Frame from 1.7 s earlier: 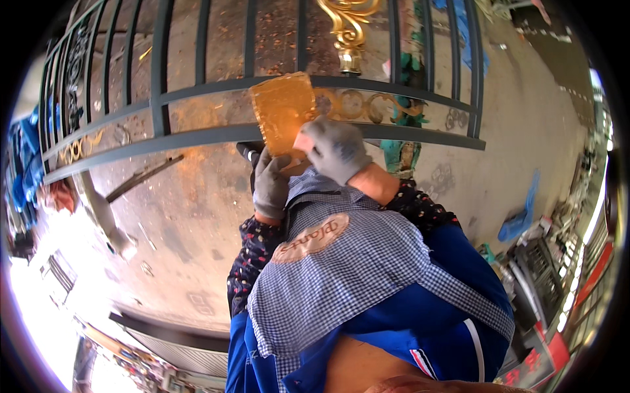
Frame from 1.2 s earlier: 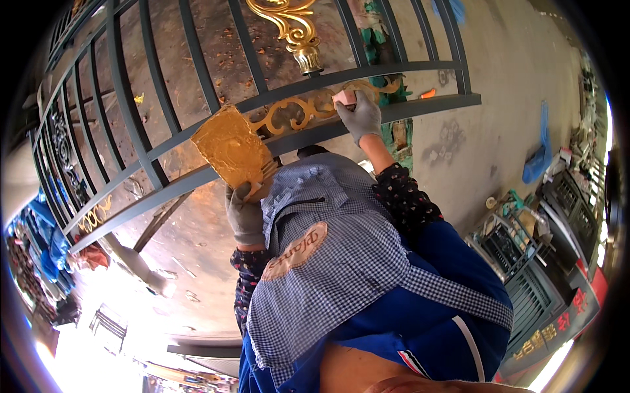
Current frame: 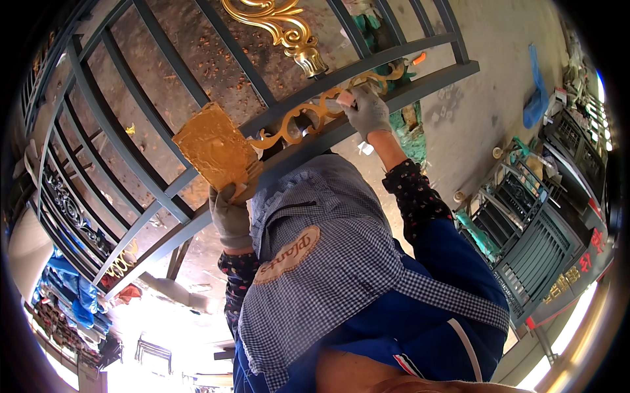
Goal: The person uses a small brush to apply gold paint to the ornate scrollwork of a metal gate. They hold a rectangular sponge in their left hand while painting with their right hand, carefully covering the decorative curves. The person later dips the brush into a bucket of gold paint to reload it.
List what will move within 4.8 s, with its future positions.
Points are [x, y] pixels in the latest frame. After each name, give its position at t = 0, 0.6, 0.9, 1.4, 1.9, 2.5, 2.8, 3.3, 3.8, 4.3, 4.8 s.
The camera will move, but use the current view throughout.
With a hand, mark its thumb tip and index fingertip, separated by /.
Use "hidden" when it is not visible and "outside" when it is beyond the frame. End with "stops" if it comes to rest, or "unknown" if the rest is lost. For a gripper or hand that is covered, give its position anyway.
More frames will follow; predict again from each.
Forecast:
gold paint-covered rectangular board: [217, 149] [228, 155] [225, 156] [224, 157] [234, 175] [250, 189] [254, 188] [255, 183] [259, 174] [256, 174] [287, 139]
small pink sponge: [345, 98] [325, 95] [346, 87] [325, 107] [359, 99] [340, 110] [349, 115] [355, 100] [359, 107] [366, 101] [349, 114]
left hand: [227, 187]/[224, 170] [238, 192]/[234, 175] [237, 194]/[233, 177] [235, 195]/[232, 179] [253, 209]/[247, 192] [276, 217]/[265, 201] [279, 216]/[268, 200] [281, 211]/[268, 196] [283, 206]/[272, 189] [281, 206]/[269, 189] [301, 176]/[296, 153]
right hand: [344, 105]/[349, 95] [323, 100]/[333, 93] [339, 92]/[350, 88] [327, 110]/[327, 100] [367, 95]/[354, 89] [348, 107]/[338, 106] [349, 111]/[342, 110] [364, 97]/[354, 93] [361, 100]/[352, 101] [369, 96]/[364, 94] [352, 124]/[348, 106]

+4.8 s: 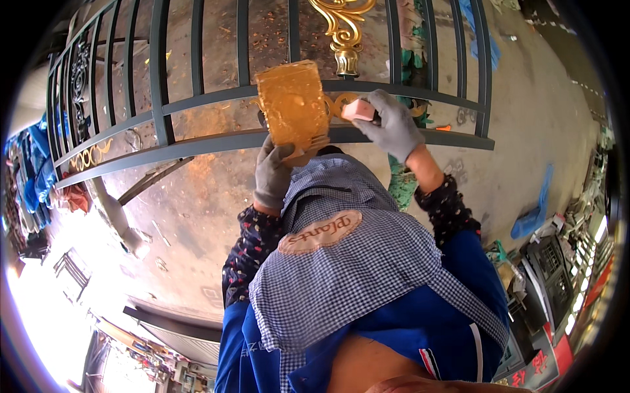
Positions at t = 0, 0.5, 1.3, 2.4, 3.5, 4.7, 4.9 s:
gold paint-covered rectangular board: [293, 108] [314, 109] [264, 130] [264, 128] [257, 118] [255, 124] [255, 126]
small pink sponge: [358, 110] [314, 126] [377, 124] [382, 123] [375, 100] [375, 111] [371, 108]
left hand: [287, 146]/[294, 126] [305, 150]/[311, 128] [264, 167]/[265, 150] [266, 165]/[266, 147] [256, 155]/[258, 137] [256, 162]/[256, 144] [256, 163]/[257, 144]
right hand: [357, 120]/[361, 102] [315, 130]/[321, 120] [385, 118]/[372, 118] [392, 119]/[385, 113] [374, 105]/[384, 104] [378, 113]/[378, 103] [375, 112]/[374, 103]

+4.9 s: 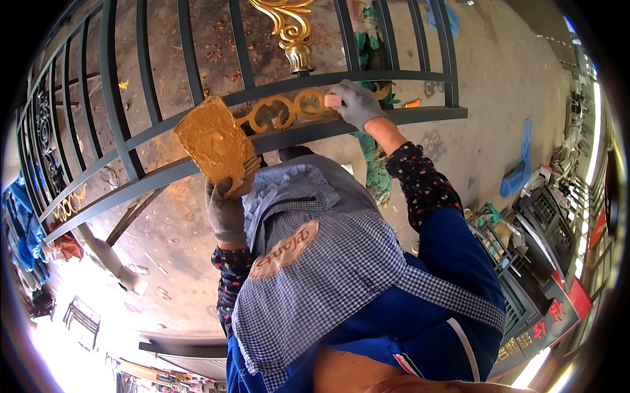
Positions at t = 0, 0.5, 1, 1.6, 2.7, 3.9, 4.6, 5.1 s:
gold paint-covered rectangular board: [217, 143] [218, 144] [215, 144] [221, 142] [272, 123] [239, 127] stops
small pink sponge: [333, 100] [323, 106] [335, 103] [333, 110] [280, 125] [338, 90] [340, 103] [339, 101]
left hand: [225, 182]/[222, 161] [225, 181]/[222, 162] [225, 183]/[221, 162] [228, 181]/[225, 162] [273, 163]/[273, 140] [240, 167]/[241, 147] stops
right hand: [337, 103]/[334, 94] [334, 106]/[331, 97] [339, 106]/[336, 99] [340, 110]/[332, 104] [287, 133]/[292, 120] [337, 95]/[347, 93] [340, 107]/[347, 100] [341, 104]/[342, 95]

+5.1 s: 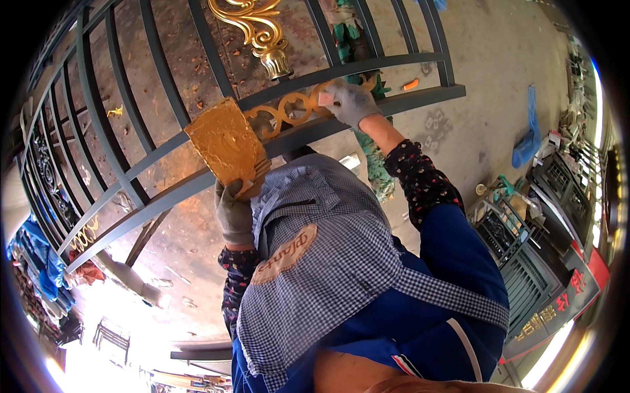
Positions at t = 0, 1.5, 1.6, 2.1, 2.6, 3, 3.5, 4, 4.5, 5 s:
gold paint-covered rectangular board: [227, 144] [230, 140] [228, 140] [228, 144] [257, 132] [277, 124] [250, 134] [244, 136] stops
small pink sponge: [326, 98] [345, 86] [358, 88] [359, 101] [329, 109] [293, 143] [353, 100] [357, 104] [350, 96] [357, 88]
left hand: [236, 183]/[233, 163] [237, 179]/[234, 160] [236, 180]/[233, 161] [238, 183]/[234, 163] [259, 172]/[261, 151] [276, 166]/[278, 145] [253, 172]/[251, 152] [249, 173]/[246, 154] stops
right hand: [328, 102]/[327, 92] [353, 90]/[354, 82] [360, 92]/[362, 83] [360, 98]/[353, 96] [330, 115]/[333, 104] [299, 144]/[301, 134] [360, 98]/[351, 91] [363, 102]/[354, 99] [360, 97]/[361, 87] [360, 93]/[362, 84]

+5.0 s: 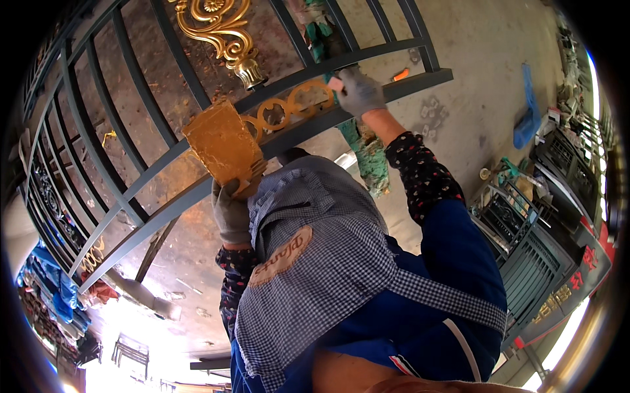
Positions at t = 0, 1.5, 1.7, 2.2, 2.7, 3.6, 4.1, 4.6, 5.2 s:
gold paint-covered rectangular board: [224, 146] [225, 143] [224, 143] [228, 141] [231, 138] [243, 133] [228, 144] stops
small pink sponge: [336, 84] [355, 66] [366, 62] [349, 70] [351, 77] [275, 140] [344, 70] [352, 72] [349, 67]
left hand: [233, 182]/[230, 163] [233, 181]/[230, 161] [232, 181]/[228, 161] [233, 180]/[231, 160] [238, 177]/[239, 157] [247, 175]/[244, 156] [235, 180]/[231, 161] stops
right hand: [339, 90]/[340, 80] [352, 72]/[363, 68] [360, 68]/[369, 64] [347, 75]/[357, 71] [345, 84]/[351, 76] [280, 139]/[284, 127] [340, 77]/[350, 72] [346, 77]/[357, 74] [348, 73]/[358, 67]

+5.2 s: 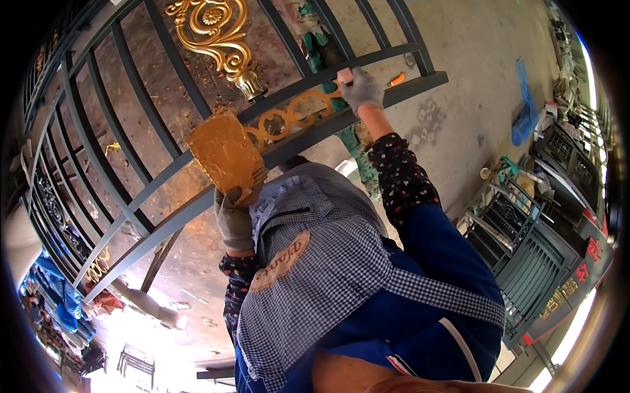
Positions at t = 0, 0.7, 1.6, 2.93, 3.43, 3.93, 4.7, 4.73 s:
gold paint-covered rectangular board: [226, 154] [227, 156] [226, 156] [210, 171] [205, 179] [193, 198] stops
small pink sponge: [345, 76] [340, 87] [355, 73] [315, 116] [305, 116] [277, 136] [299, 115] [295, 115]
left hand: [234, 191]/[231, 174] [236, 192]/[233, 174] [236, 192]/[232, 174] [224, 203]/[218, 185] [220, 209]/[214, 193] [211, 225]/[204, 211] [217, 226]/[209, 212] [218, 225]/[210, 211]
right hand: [343, 82]/[353, 75] [340, 92]/[346, 84] [350, 82]/[357, 74] [318, 117]/[315, 106] [313, 113]/[304, 108] [283, 130]/[274, 130] [301, 116]/[293, 111] [301, 114]/[292, 109]

